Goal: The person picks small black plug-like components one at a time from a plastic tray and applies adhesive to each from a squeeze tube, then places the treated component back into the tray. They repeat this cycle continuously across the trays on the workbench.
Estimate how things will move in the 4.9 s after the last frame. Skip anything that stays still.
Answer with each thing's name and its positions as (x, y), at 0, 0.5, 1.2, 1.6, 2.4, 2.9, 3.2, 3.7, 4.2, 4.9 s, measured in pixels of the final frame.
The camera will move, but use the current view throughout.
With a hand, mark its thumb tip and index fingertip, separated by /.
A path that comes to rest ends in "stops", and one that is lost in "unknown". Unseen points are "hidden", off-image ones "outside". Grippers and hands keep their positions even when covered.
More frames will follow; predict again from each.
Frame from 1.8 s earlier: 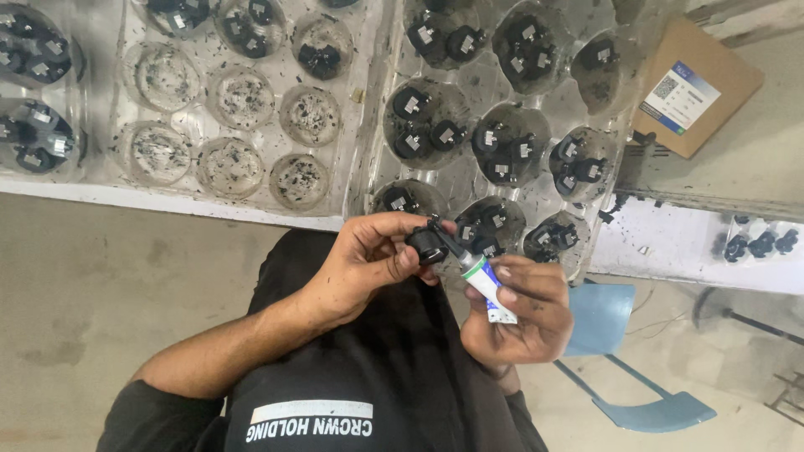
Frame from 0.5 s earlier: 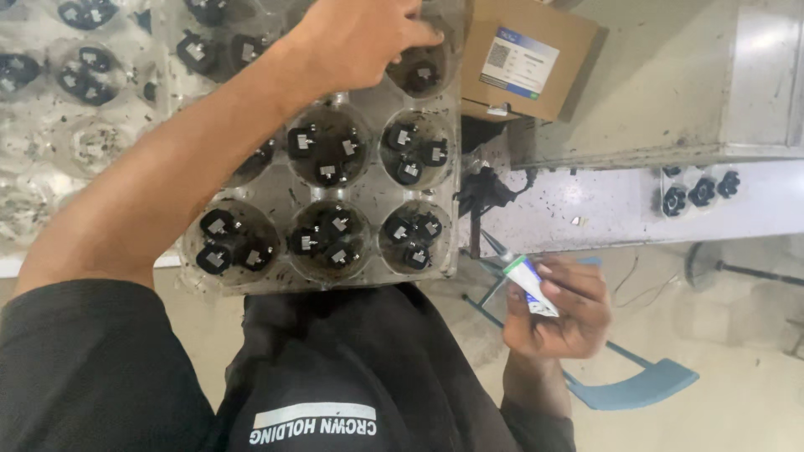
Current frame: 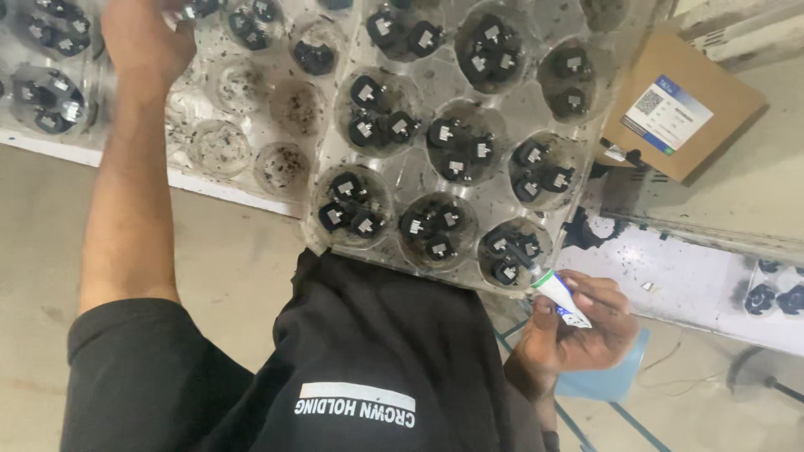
white and blue adhesive tube: (559, 295) (500, 300) (467, 287) (411, 291) (393, 281) (397, 287) (397, 286) (427, 292) (417, 282) (543, 326)
black plug-like component: hidden hidden (214, 25) (335, 198) (349, 206) (348, 205) (352, 206) (355, 221) (368, 225) (427, 189)
left hand: (186, 14)/outside (207, 13)/outside (215, 32)/(219, 0) (347, 222)/(356, 173) (352, 230)/(373, 182) (353, 235)/(372, 185) (355, 235)/(376, 184) (351, 243)/(387, 204) (360, 245)/(395, 218) (420, 221)/(431, 165)
right hand: (547, 289)/(584, 302) (488, 295)/(528, 308) (451, 284)/(489, 298) (400, 288)/(440, 302) (382, 286)/(415, 292) (385, 291)/(417, 296) (381, 301)/(414, 296) (416, 289)/(452, 305) (407, 274)/(440, 294) (525, 318)/(572, 341)

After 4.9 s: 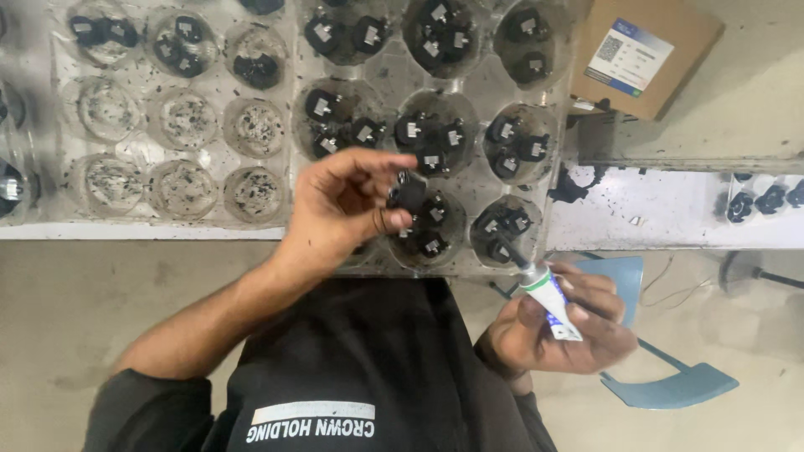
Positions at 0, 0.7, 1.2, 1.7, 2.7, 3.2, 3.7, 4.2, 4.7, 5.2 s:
white and blue adhesive tube: (549, 300) (619, 271) (637, 253) (628, 252) (613, 266) (492, 258) (435, 270) (419, 265) (413, 262) (378, 271)
black plug-like component: (407, 193) hidden hidden hidden (510, 49) (510, 49) (510, 49) (510, 49) (510, 49) hidden
black plug-like component: (87, 30) (87, 30) (87, 30) (87, 30) (87, 30) (87, 30) (97, 32) (101, 25) (301, 193) (319, 198)
left hand: (407, 222)/(405, 164) (476, 70)/(464, 28) (455, 74)/(441, 40) (453, 60)/(449, 36) unknown
right hand: (531, 297)/(580, 308) (607, 273)/(644, 277) (622, 256)/(661, 257) (614, 254)/(649, 255) (599, 269)/(634, 268) (478, 260)/(519, 261) (419, 270)/(460, 270) (406, 268)/(446, 267) (392, 274)/(445, 267) (361, 268)/(399, 277)

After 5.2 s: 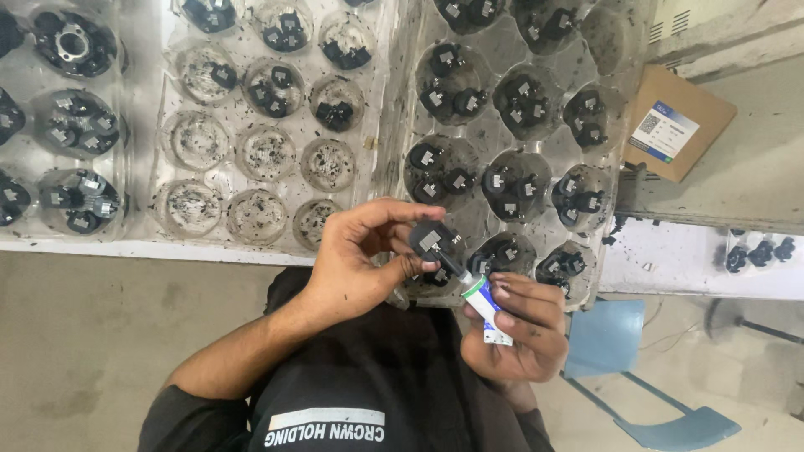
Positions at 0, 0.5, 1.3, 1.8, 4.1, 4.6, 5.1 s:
white and blue adhesive tube: (485, 306) (486, 304) (503, 304) (496, 300) (612, 304) (535, 285) (506, 293)
black plug-like component: (431, 240) (433, 239) (438, 246) (445, 255) hidden hidden hidden
left hand: (417, 257)/(436, 214) (428, 262)/(443, 215) (436, 270)/(445, 221) (438, 278)/(456, 241) unknown
right hand: (467, 303)/(507, 312) (475, 302)/(505, 313) (489, 303)/(528, 314) (486, 293)/(517, 309) (603, 300)/(639, 311) (523, 286)/(564, 289) (496, 295)/(535, 299)

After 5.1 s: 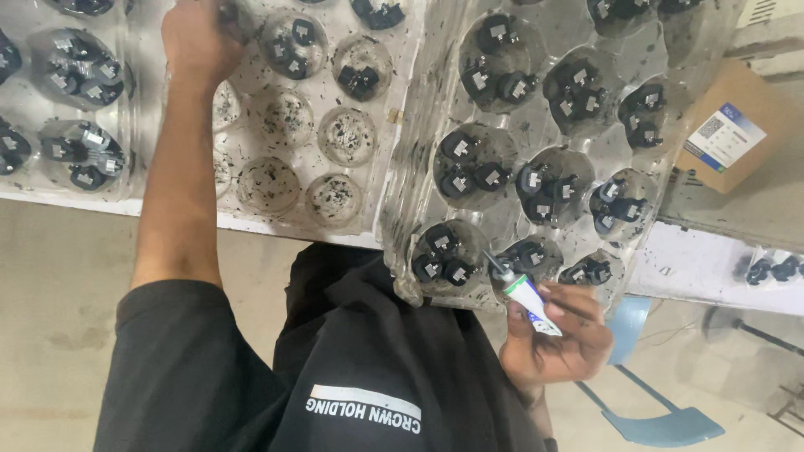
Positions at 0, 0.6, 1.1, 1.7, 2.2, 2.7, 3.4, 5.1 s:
white and blue adhesive tube: (529, 301) (516, 277) (501, 304) (494, 299) (496, 301) (522, 304) (508, 293) (652, 331)
black plug-like component: (230, 16) (360, 186) (429, 241) (436, 236) (439, 234) (452, 245) (456, 249) hidden
left hand: (233, 16)/outside (375, 201)/(361, 153) (407, 249)/(436, 207) (431, 259)/(448, 211) (432, 257)/(449, 207) (447, 268)/(463, 219) (442, 266)/(463, 228) unknown
right hand: (518, 302)/(560, 312) (502, 287)/(543, 277) (477, 301)/(522, 314) (486, 292)/(515, 306) (491, 298)/(521, 306) (504, 300)/(551, 315) (492, 283)/(532, 303) (641, 330)/(674, 343)

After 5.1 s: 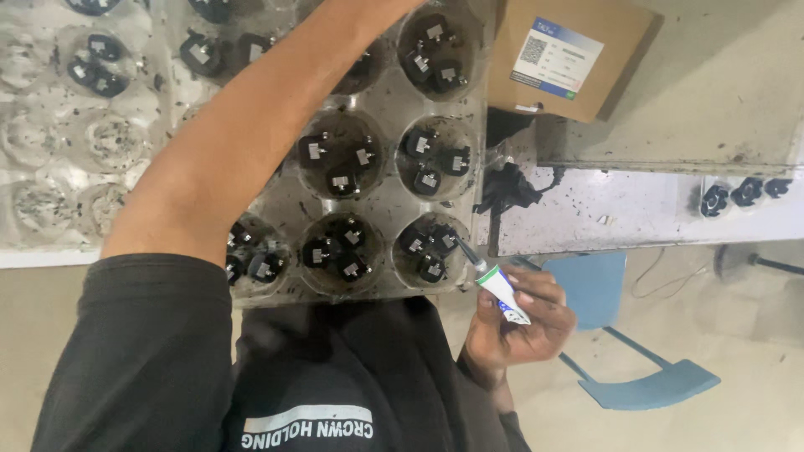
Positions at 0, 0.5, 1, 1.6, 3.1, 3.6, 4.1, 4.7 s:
white and blue adhesive tube: (500, 290) (434, 273) (349, 269) (357, 264) (264, 270) (267, 270) (270, 267) (285, 269)
black plug-like component: (106, 48) (106, 48) (106, 48) (78, 44) (189, 211) (194, 210) (205, 211) (231, 231)
right hand: (487, 291)/(526, 299) (420, 277)/(465, 279) (335, 271)/(374, 269) (348, 266)/(383, 265) (263, 258)/(271, 278) (263, 262)/(276, 280) (263, 260)/(286, 274) (281, 258)/(296, 278)

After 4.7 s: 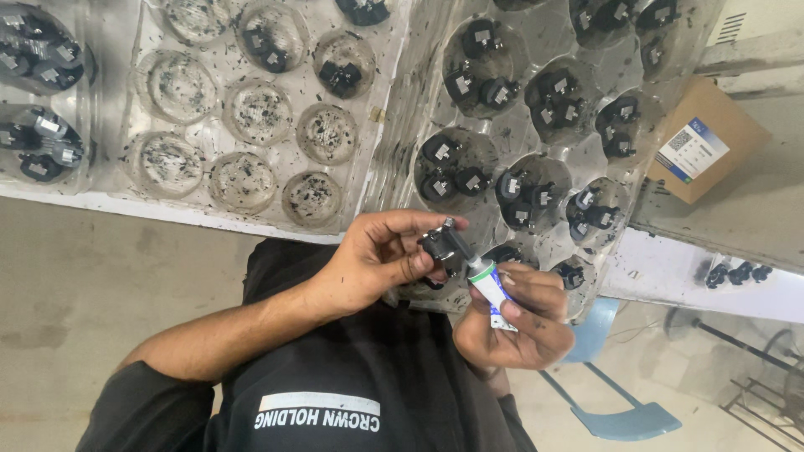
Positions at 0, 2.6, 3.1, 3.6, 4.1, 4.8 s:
white and blue adhesive tube: (491, 291) (579, 301) (526, 294) (526, 275) (503, 321) (482, 305)
black plug-like component: (256, 40) hidden (259, 37) (351, 134) (426, 238) (430, 235)
right hand: (478, 279)/(514, 304) (565, 297)/(607, 310) (515, 292)/(555, 303) (523, 289)/(557, 275) (477, 309)/(529, 326) (465, 289)/(506, 315)

